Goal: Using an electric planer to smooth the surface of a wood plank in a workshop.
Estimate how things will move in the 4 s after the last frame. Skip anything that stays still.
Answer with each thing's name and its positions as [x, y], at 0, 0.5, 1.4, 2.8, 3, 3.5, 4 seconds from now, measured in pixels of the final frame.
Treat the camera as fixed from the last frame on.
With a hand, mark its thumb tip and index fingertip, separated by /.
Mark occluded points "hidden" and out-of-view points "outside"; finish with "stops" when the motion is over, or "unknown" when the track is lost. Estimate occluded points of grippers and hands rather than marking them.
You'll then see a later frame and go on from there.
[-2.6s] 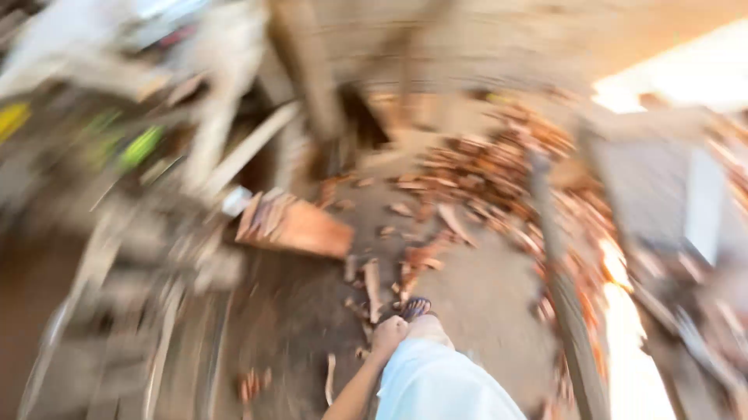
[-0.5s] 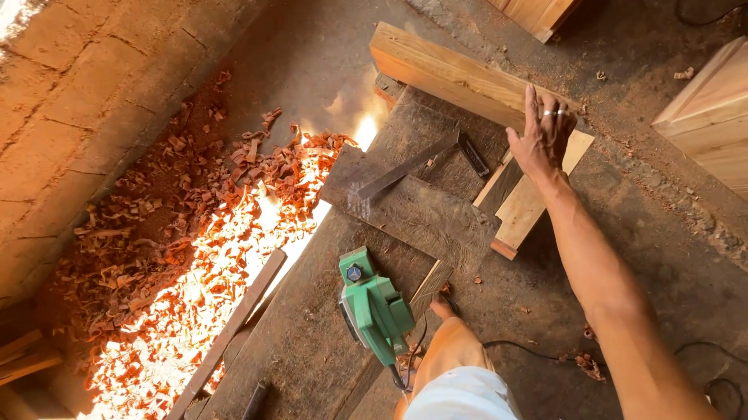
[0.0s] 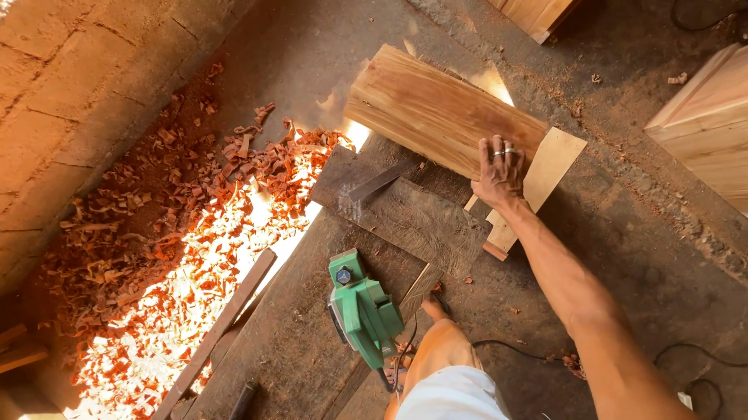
wide golden-brown wood board: [444, 114] [434, 117] [428, 129] hidden hidden hidden hidden
right hand: [482, 183]/[484, 139] [464, 181]/[482, 105] [406, 269]/[406, 202] outside outside outside outside

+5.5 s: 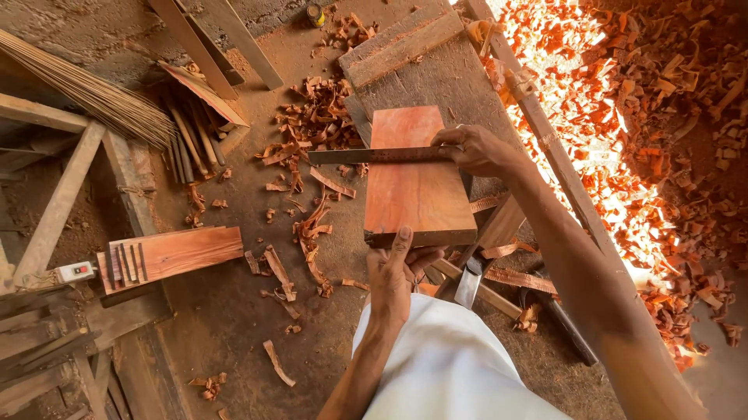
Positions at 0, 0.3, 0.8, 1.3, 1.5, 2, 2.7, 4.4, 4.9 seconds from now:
reddish wood plank: [415, 175] [370, 169] [360, 184] [363, 184] [351, 177] [344, 181] [398, 163] [445, 160] [426, 163]
metal try square with black handle: [392, 155] [567, 199] [638, 416] [618, 406] [581, 287] stops
wooden hand plane with crossbar: [491, 245] [491, 245] [491, 245] [491, 245] [491, 245] [503, 237] outside outside outside
left hand: [404, 231]/[422, 242] [327, 214]/[308, 205] [306, 239]/[289, 247] [311, 239]/[294, 254] [309, 238]/[320, 250] [323, 244]/[337, 257] [368, 235]/[390, 234] [455, 229]/[451, 221] [423, 245]/[435, 253]
right hand: [441, 152]/[433, 151] [566, 214]/[567, 206] outside [573, 418]/[576, 419] [583, 415]/outside [476, 307]/[488, 264] outside unknown

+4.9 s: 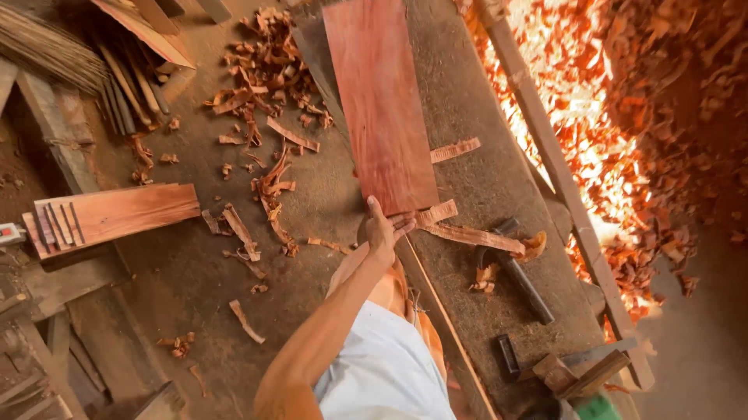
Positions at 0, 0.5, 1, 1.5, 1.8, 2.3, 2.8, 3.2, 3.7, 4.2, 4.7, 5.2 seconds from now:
reddish wood plank: [381, 105] [384, 96] [368, 66] stops
green electric planer: [590, 409] [489, 290] [447, 222] [434, 181] [430, 151] [421, 86] outside [419, 177] [415, 167] [401, 73] [383, 15] [437, 220]
left hand: [370, 198]/[386, 207] [354, 167]/[364, 201] [295, 21]/[287, 37] [296, 17]/[280, 40] [301, 22]/[278, 41] [299, 23]/[281, 43] [297, 9]/[286, 36] [300, 20]/[279, 41] [301, 23]/[281, 44] [300, 23]/[284, 44] [299, 23]/[282, 41] [299, 26]/[277, 37]

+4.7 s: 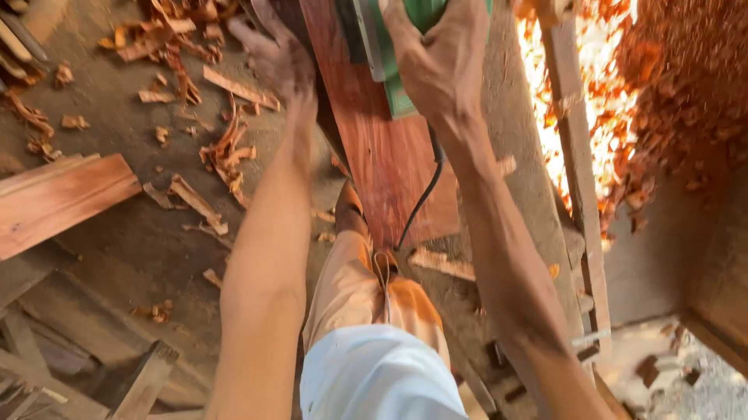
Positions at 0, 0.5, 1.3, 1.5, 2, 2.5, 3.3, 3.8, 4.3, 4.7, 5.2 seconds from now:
green electric planer: [409, 35] [453, 255] [448, 118] [444, 71] [413, 25] [427, 257] [393, 100] [376, 13] [454, 264] [454, 218] [452, 89]
left hand: [260, 7]/[229, 17] [261, 13]/[220, 12] [266, 22]/[239, 35] [265, 21]/[241, 22] [260, 3]/[236, 12] [257, 53]/[242, 54] [247, 26]/[248, 29] [241, 19]/[234, 19] unknown
right hand: [392, 5]/[411, 10] [445, 300]/[452, 300] [438, 176]/[446, 177] [432, 129]/[439, 130] outside/[428, 14] [424, 302]/[430, 294] [385, 156]/[396, 152] outside [445, 300]/[451, 299] [445, 265]/[453, 268] [437, 148]/[446, 146]

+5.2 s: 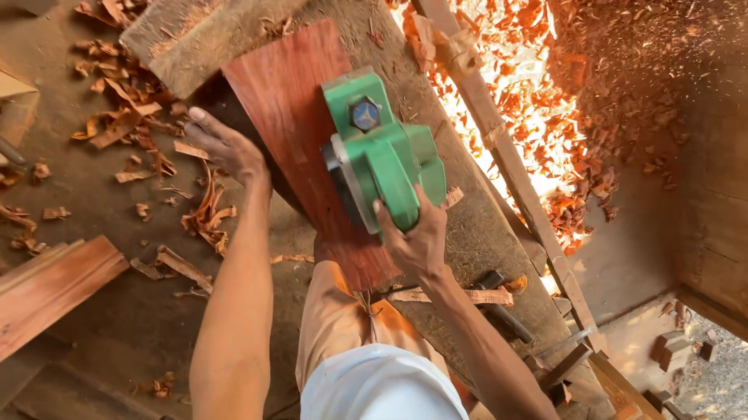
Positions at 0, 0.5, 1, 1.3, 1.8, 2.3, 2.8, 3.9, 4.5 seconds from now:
reddish wood plank: [313, 152] [313, 152] [344, 187] [375, 314] [391, 366] [389, 361] [382, 304] [318, 281] [318, 281]
green electric planer: [382, 152] [348, 62] [520, 395] [539, 406] [532, 405] [526, 383] [515, 396] [380, 273] [329, 164]
left hand: [200, 115]/[184, 122] [199, 117]/[190, 118] [357, 268]/[352, 263] [347, 373]/[345, 319] [368, 406]/[351, 360] [371, 407]/[351, 363] [357, 359]/[383, 341] [237, 146]/[229, 122] [238, 144]/[231, 117]
right hand: [379, 202]/[388, 198] [333, 106]/[350, 88] [525, 413]/[520, 404] outside/[542, 407] outside/[533, 409] [520, 405]/[528, 386] outside/[516, 402] [383, 316]/[394, 314] [318, 156]/[332, 158]

